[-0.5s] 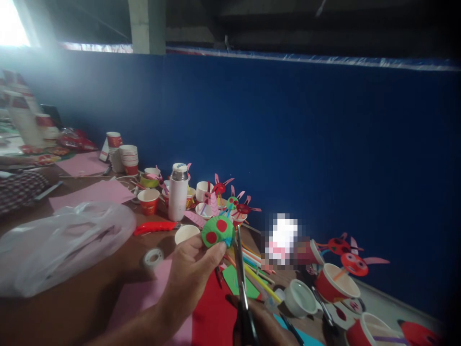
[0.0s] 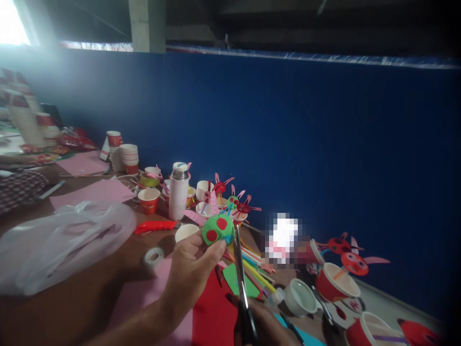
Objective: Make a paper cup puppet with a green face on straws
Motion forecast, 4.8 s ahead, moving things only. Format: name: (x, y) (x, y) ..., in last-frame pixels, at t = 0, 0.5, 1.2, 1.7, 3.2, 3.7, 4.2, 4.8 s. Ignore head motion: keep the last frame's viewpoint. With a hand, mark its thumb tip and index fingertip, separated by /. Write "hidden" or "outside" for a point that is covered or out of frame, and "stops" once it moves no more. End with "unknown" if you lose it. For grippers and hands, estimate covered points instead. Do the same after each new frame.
green paper bunny face on straws: (223, 234) (224, 260) (233, 302) (233, 308) (235, 256) (244, 253) (249, 257) (250, 255)
black-handled scissors: hidden (289, 311) outside outside (329, 316) (267, 265) (269, 262) (270, 261)
left hand: (226, 240)/(227, 244) (221, 266)/(227, 268) (231, 307)/(236, 311) (230, 313)/(246, 326) (236, 260)/(240, 261) (250, 258)/(246, 263) (239, 244)/(243, 259) (245, 260)/(240, 264)

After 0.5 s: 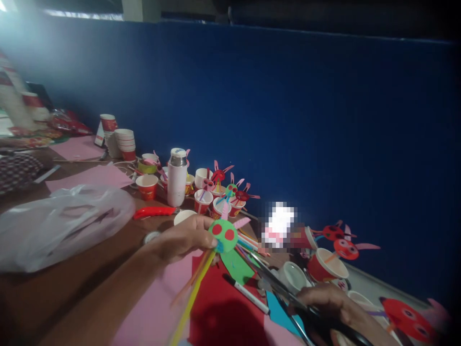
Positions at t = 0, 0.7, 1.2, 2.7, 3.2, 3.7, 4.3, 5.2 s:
green paper bunny face on straws: (221, 242) (230, 280) (229, 285) (233, 238) (242, 236) (246, 240) (247, 239) (250, 235)
black-handled scissors: (282, 288) (277, 326) (276, 332) (320, 293) (264, 248) (266, 245) (266, 244) (271, 245)
left hand: (219, 247)/(224, 249) (227, 284)/(232, 287) (226, 289)/(241, 301) (233, 242)/(237, 243) (247, 241)/(243, 245) (237, 228)/(240, 242) (242, 242)/(237, 246) (243, 241)/(238, 244)
right hand: outside/(292, 320) outside/(291, 329) outside/(292, 333) outside/(297, 305) (246, 265)/(255, 242) (246, 263)/(255, 242) (247, 256)/(255, 245) (251, 251)/(260, 241)

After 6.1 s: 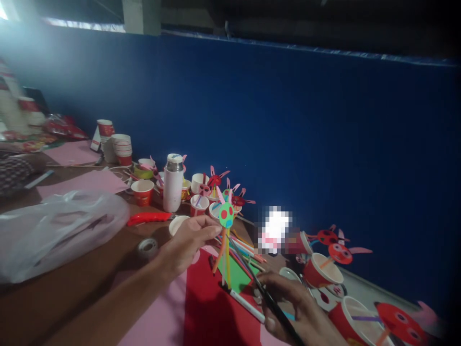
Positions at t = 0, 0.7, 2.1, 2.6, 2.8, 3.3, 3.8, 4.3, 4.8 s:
green paper bunny face on straws: (227, 223) (233, 230) (237, 234) (238, 233) (238, 234) (240, 234) (251, 247) (236, 233) (224, 217)
black-handled scissors: (261, 288) (253, 281) (248, 280) (246, 281) (246, 281) (246, 280) (250, 277) (281, 267) (234, 301)
left hand: (225, 229)/(220, 232) (228, 233)/(218, 237) (225, 236)/(218, 241) (229, 238)/(220, 241) (230, 236)/(221, 241) (228, 234)/(223, 240) (238, 255)/(233, 246) (234, 244)/(226, 235) (221, 227)/(213, 219)
right hand: (265, 316)/(262, 281) (258, 310)/(254, 289) (249, 315)/(245, 300) (249, 317)/(244, 305) unknown

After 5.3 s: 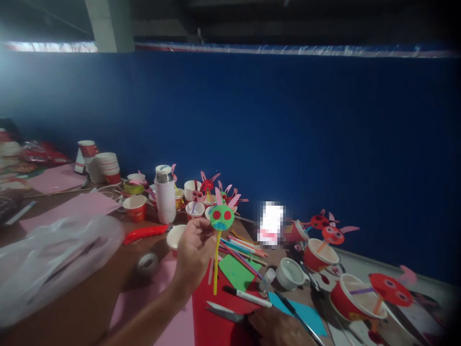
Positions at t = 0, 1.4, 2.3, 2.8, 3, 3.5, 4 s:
green paper bunny face on straws: (220, 225) (234, 260) (230, 263) (229, 265) (227, 268) (214, 294) (216, 300)
left hand: (219, 234)/(210, 226) (211, 262)/(209, 253) (206, 263)/(209, 255) (202, 267)/(202, 270) (205, 268)/(202, 269) (203, 272)/(196, 278) (212, 292)/(203, 297)
right hand: (262, 332)/(255, 333) (227, 278)/(232, 285) (225, 282)/(230, 290) (223, 286)/(228, 292) (224, 291)/(228, 298) (224, 312)/(225, 320) (223, 293)/(219, 298)

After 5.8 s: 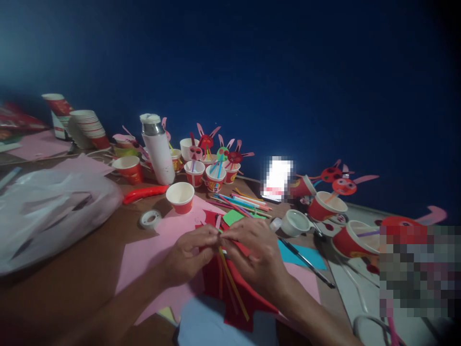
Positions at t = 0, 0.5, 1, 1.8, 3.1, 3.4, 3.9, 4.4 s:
left hand: (216, 248)/(222, 254) (215, 247)/(227, 250) (214, 249)/(220, 262) (218, 252)/(227, 259) (209, 238)/(205, 241) (168, 213)/(169, 216) (169, 212)/(164, 218) (184, 222)/(181, 234)
right hand: (226, 240)/(222, 241) (227, 239)/(220, 244) (227, 242)/(222, 246) (225, 236)/(227, 247) (226, 227)/(227, 247) (229, 225)/(227, 241) (233, 223)/(231, 234) (222, 247)/(233, 257)

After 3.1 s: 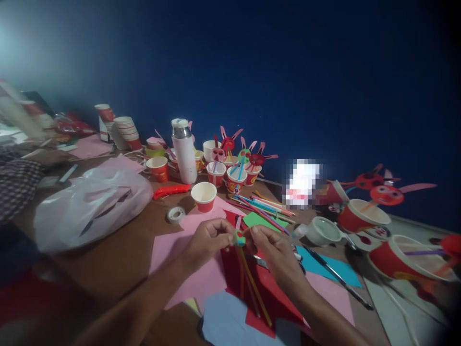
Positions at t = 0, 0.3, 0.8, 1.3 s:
left hand: (234, 236)/(230, 239) (195, 209)/(195, 212) (194, 209)/(190, 213) (209, 219)/(205, 230)
right hand: (251, 227)/(251, 247) (254, 225)/(252, 241) (258, 224)/(255, 234) (244, 246)/(255, 258)

